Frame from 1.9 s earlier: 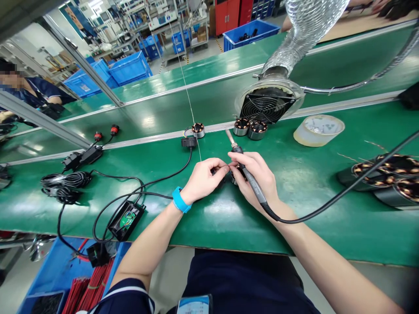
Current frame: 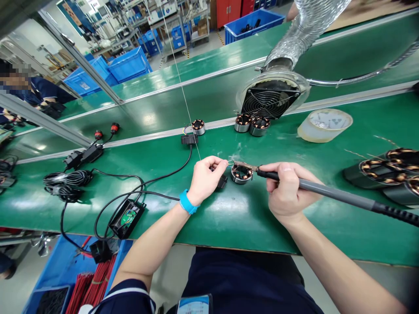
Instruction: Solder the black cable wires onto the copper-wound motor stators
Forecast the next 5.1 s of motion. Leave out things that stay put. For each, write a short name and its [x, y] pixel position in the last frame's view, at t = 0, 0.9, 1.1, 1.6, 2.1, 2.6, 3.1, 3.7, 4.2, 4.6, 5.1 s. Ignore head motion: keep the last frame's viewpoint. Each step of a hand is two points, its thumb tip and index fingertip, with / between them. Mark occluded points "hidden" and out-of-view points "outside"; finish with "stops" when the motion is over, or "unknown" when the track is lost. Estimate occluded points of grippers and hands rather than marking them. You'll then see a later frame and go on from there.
grey soldering iron: [306, 185] [253, 174] [249, 177] [252, 180] [251, 180] [262, 173] [299, 213] [293, 214] [299, 213] [300, 213] [276, 190]
left hand: [229, 161]/[227, 168] [230, 161]/[228, 170] [231, 165]/[230, 169] [231, 172]/[230, 175] [232, 168]/[227, 173] stops
right hand: [281, 164]/[260, 168] [238, 164]/[232, 149] [238, 165]/[228, 154] [238, 170]/[232, 158] [237, 173]/[230, 160] [239, 168]/[240, 153] [274, 185]/[258, 185] [268, 189]/[253, 191] [275, 187]/[257, 188] [279, 186]/[259, 185] [257, 174]/[252, 166]

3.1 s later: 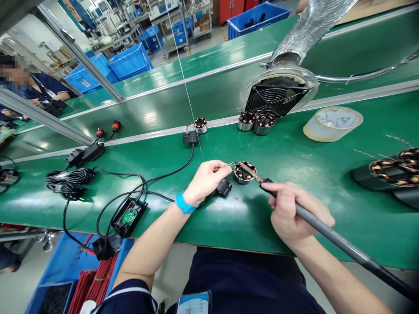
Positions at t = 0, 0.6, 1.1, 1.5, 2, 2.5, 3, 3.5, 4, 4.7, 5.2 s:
grey soldering iron: [306, 215] [300, 217] [306, 216] [308, 215] [282, 191] [257, 168] [268, 165] [269, 161] [267, 161] [272, 165] [271, 167]
copper-wound motor stator: [244, 173] [244, 173] [244, 173] [244, 173] [244, 173] [246, 169] [254, 166] [258, 163] [259, 162] [258, 167] [250, 173]
black cable with round housing: [223, 188] [225, 187] [225, 187] [225, 187] [224, 186] [214, 179] [216, 175] [217, 172] [215, 172] [217, 173] [212, 185]
thin silver solder wire: [194, 118] [194, 119] [194, 119] [195, 119] [193, 116] [191, 95] stops
left hand: [236, 167]/[231, 174] [235, 167]/[232, 173] [235, 167]/[232, 173] [235, 166]/[232, 173] [235, 167]/[232, 172] [230, 168]/[224, 171] [219, 137]/[222, 136] [256, 157]/[229, 163] [245, 158]/[224, 163] [253, 157]/[232, 168] [244, 182]/[236, 175]
right hand: [280, 186]/[263, 186] [274, 190]/[258, 192] [281, 188]/[262, 188] [286, 187]/[264, 185] [262, 174]/[257, 166] [241, 174]/[237, 153] [247, 171]/[252, 147] [249, 171]/[257, 143] [246, 172]/[256, 140] [250, 170]/[254, 146] [243, 175]/[249, 148]

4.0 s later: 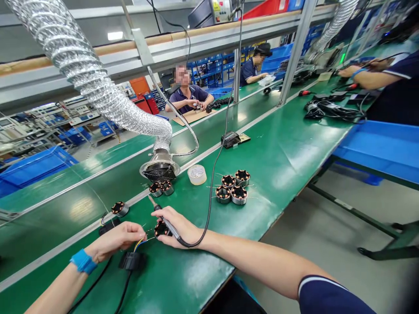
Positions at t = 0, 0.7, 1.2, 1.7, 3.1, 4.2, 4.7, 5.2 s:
grey soldering iron: [168, 224] [169, 227] [170, 229] [170, 230] [169, 228] [162, 232] [155, 237] [165, 224]
copper-wound motor stator: [162, 229] [162, 234] [161, 241] [160, 241] [159, 239] [156, 239] [147, 240] [117, 216]
black cable with round housing: [132, 261] [132, 262] [129, 280] [125, 280] [130, 270] [125, 275] [135, 266] [121, 240]
left hand: [150, 232]/[142, 243] [153, 229]/[150, 245] [154, 256]/[152, 250] [152, 253]/[147, 255] [152, 250]/[148, 251] [146, 248]/[148, 255] [141, 237]/[148, 241] [117, 217]/[118, 222]
right hand: [159, 242]/[151, 215] [159, 239]/[152, 220] [155, 248]/[154, 220] [158, 247]/[155, 221] [156, 244]/[153, 222] [151, 244]/[143, 226] [145, 236]/[138, 231] [153, 224]/[148, 213]

